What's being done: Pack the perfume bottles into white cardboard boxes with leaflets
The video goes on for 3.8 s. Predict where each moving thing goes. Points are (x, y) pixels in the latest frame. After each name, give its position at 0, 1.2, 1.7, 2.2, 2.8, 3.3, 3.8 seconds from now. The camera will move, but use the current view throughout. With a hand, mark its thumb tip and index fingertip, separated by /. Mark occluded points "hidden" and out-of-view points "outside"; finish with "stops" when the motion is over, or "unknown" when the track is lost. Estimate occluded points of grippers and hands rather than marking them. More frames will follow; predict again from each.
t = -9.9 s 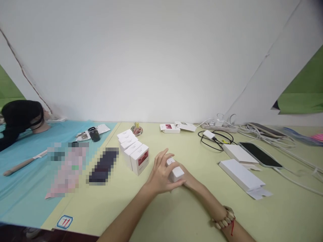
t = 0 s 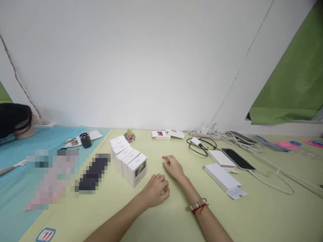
left hand: (167, 190)/(166, 193) (165, 188)/(164, 189) (166, 191)/(164, 189) (166, 191)/(169, 182) (166, 191)/(166, 182) (165, 192)/(165, 184) (163, 191)/(165, 186)

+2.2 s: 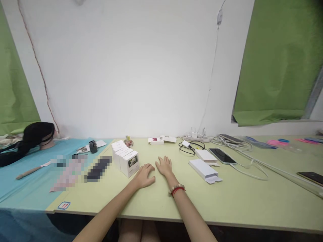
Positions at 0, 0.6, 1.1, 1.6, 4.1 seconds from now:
left hand: (154, 179)/(156, 172) (153, 179)/(154, 173) (152, 179)/(153, 174) (151, 179)/(153, 176) (161, 170)/(161, 172)

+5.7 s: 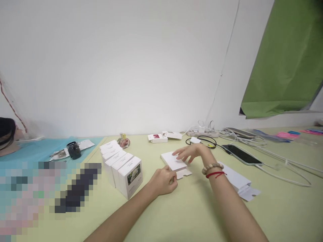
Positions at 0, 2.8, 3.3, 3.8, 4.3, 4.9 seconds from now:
short cream-white flat cardboard box: (174, 162) (167, 155) stops
long white flat cardboard box: (236, 180) (188, 157) (183, 159) (175, 161) (165, 165) (190, 148)
left hand: (174, 181)/(175, 183) (167, 171)/(164, 172) (167, 172)/(165, 169) (178, 175)/(162, 151) (163, 162)/(164, 158) (163, 161)/(155, 149)
right hand: (177, 155)/(174, 152) (186, 161)/(188, 149) unknown

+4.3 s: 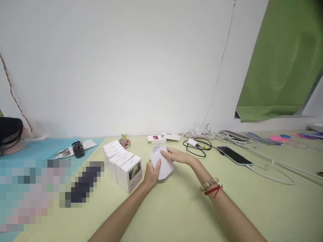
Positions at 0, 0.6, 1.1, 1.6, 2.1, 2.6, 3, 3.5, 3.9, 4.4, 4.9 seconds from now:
long white flat cardboard box: (162, 162) (185, 147) (165, 160) (163, 159) (164, 158) (166, 158) (164, 158) (165, 158) (164, 158) (163, 158) (166, 160)
left hand: (161, 160)/(162, 157) (161, 160)/(154, 148) (166, 172)/(159, 153) (162, 169)/(157, 152) (164, 167)/(157, 152) (164, 168)/(158, 152) (163, 168)/(156, 151) (162, 169)/(156, 153) (162, 168)/(156, 153) (164, 167)/(155, 152) (165, 171)/(160, 154)
right hand: (162, 151)/(161, 155) (187, 145)/(191, 141) (170, 158)/(164, 157) (169, 156)/(166, 156) (169, 154)/(167, 156) (170, 153)/(169, 159) (169, 155)/(167, 158) (171, 156)/(171, 161) (170, 157)/(170, 162) (167, 159)/(161, 159) (168, 157)/(167, 157)

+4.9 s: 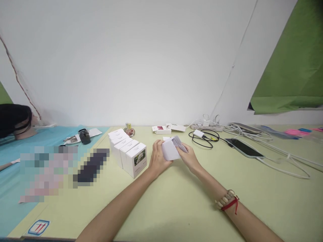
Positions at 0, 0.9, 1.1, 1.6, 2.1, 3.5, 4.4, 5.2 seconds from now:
short cream-white flat cardboard box: (166, 138) (166, 138) (166, 138) (166, 138) (166, 138) (172, 144) (169, 153) (169, 149)
long white flat cardboard box: (172, 149) (173, 150) (173, 150) (175, 154) (175, 154) (191, 145) (192, 144) (185, 136)
left hand: (170, 159)/(166, 143) (170, 160)/(170, 142) (169, 160)/(170, 143) (170, 159)/(170, 144) (169, 159)/(169, 146) (173, 161)/(173, 156) (171, 160)/(165, 147) (171, 159)/(163, 141)
right hand: (174, 146)/(173, 146) (175, 145)/(177, 147) (177, 146)/(179, 137) (179, 149)/(176, 146) (178, 149)/(173, 145) (189, 140)/(188, 139) (190, 140)/(190, 139) (185, 139)/(189, 134)

